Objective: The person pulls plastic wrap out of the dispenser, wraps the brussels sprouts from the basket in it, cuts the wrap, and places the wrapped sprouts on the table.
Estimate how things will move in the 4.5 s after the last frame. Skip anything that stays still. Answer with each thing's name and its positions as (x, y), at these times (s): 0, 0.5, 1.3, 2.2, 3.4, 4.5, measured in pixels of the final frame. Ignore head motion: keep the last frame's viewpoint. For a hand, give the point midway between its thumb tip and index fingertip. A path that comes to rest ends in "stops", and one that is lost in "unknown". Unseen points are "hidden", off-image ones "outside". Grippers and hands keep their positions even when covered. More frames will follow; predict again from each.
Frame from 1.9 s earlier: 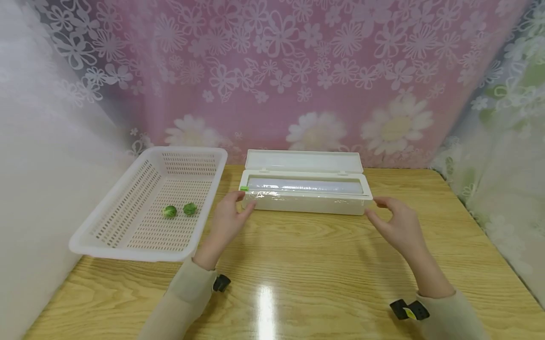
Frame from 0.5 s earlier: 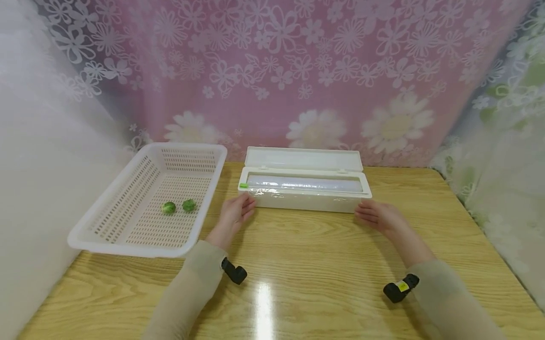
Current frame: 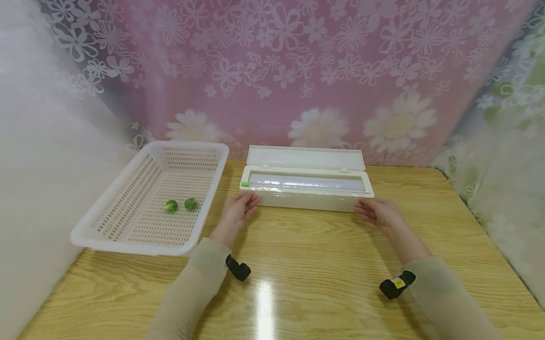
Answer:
clear plastic wrap sheet: (307, 192) (306, 190) (307, 189) (308, 185) (310, 179) (311, 180)
left hand: (259, 193) (258, 191) (257, 188) (255, 177) (254, 169) (252, 173)
right hand: (364, 198) (366, 194) (367, 191) (369, 181) (374, 174) (382, 176)

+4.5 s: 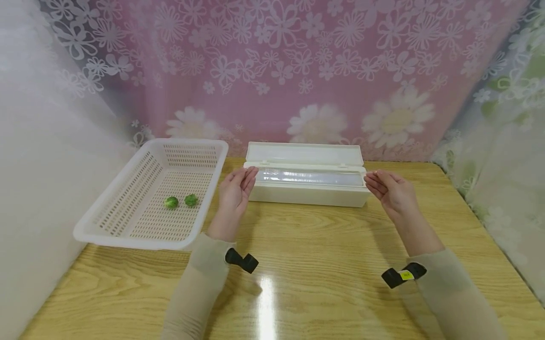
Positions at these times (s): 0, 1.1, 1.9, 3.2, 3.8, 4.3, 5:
clear plastic wrap sheet: (310, 175) (311, 180) (310, 191) (308, 214) (308, 222) stops
left hand: (251, 168) (248, 178) (244, 195) (245, 235) (246, 248) (244, 252) (243, 251)
right hand: (380, 170) (389, 181) (395, 197) (391, 237) (380, 255) (374, 262) (371, 263)

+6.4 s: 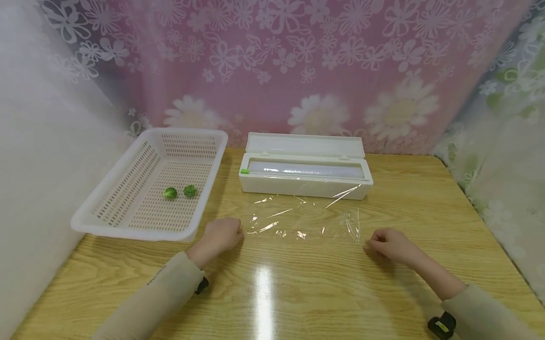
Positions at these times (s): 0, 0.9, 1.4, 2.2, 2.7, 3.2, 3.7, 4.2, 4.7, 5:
left hand: (242, 235) (281, 242) (276, 243) (273, 228) (251, 213) (197, 202) (136, 194) (102, 195) (101, 198) (102, 200)
right hand: (375, 245) (332, 242) (338, 245) (330, 234) (327, 232) (324, 231) (324, 232) (324, 231) (310, 221) (281, 207)

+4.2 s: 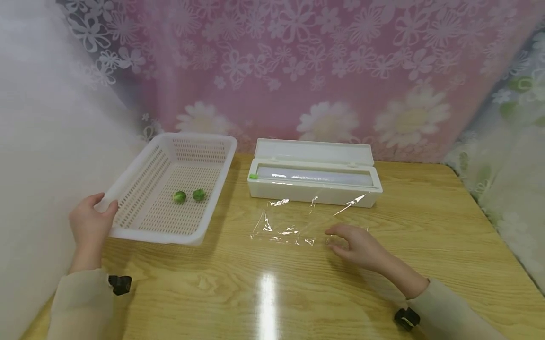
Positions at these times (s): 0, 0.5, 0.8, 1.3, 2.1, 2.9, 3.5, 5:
green brussels sprout: (199, 195) (199, 195) (199, 195) (199, 195) (199, 195) hidden hidden (178, 187)
right hand: (332, 238) (318, 228) (289, 213) (239, 194) (194, 186) (197, 195) (200, 197) (187, 192)

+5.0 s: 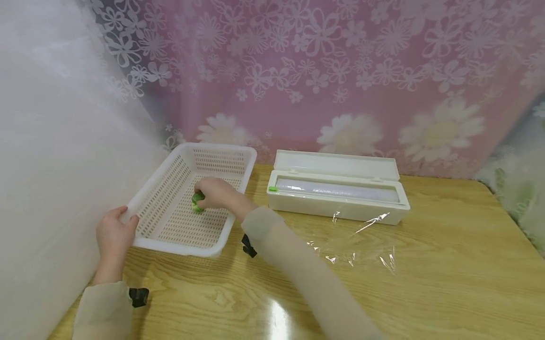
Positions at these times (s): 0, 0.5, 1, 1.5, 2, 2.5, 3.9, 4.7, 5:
green brussels sprout: (198, 197) (210, 193) (254, 201) (305, 212) (331, 227) (331, 239) (327, 246) stops
right hand: (207, 203) (216, 195) (259, 203) (310, 215) (336, 230) (336, 242) (332, 248) (348, 246) (358, 253)

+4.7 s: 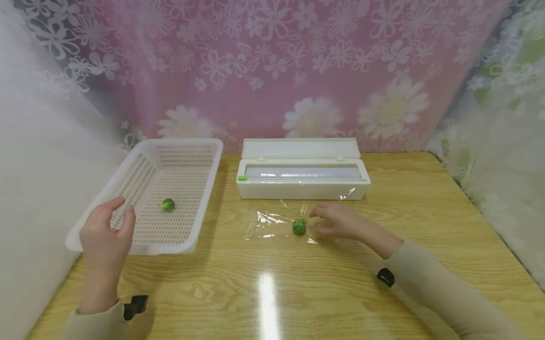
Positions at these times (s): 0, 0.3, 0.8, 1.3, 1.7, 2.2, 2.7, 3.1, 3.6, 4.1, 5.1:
left hand: (134, 203) (200, 210) (265, 236) (267, 244) (266, 246) (266, 239) (288, 238) (290, 240) (289, 230) (288, 225) (287, 222)
right hand: (318, 224) (328, 229) (342, 238) (345, 235) (348, 239) (344, 237) (343, 228) (343, 223) (344, 221) (348, 223) (302, 226)

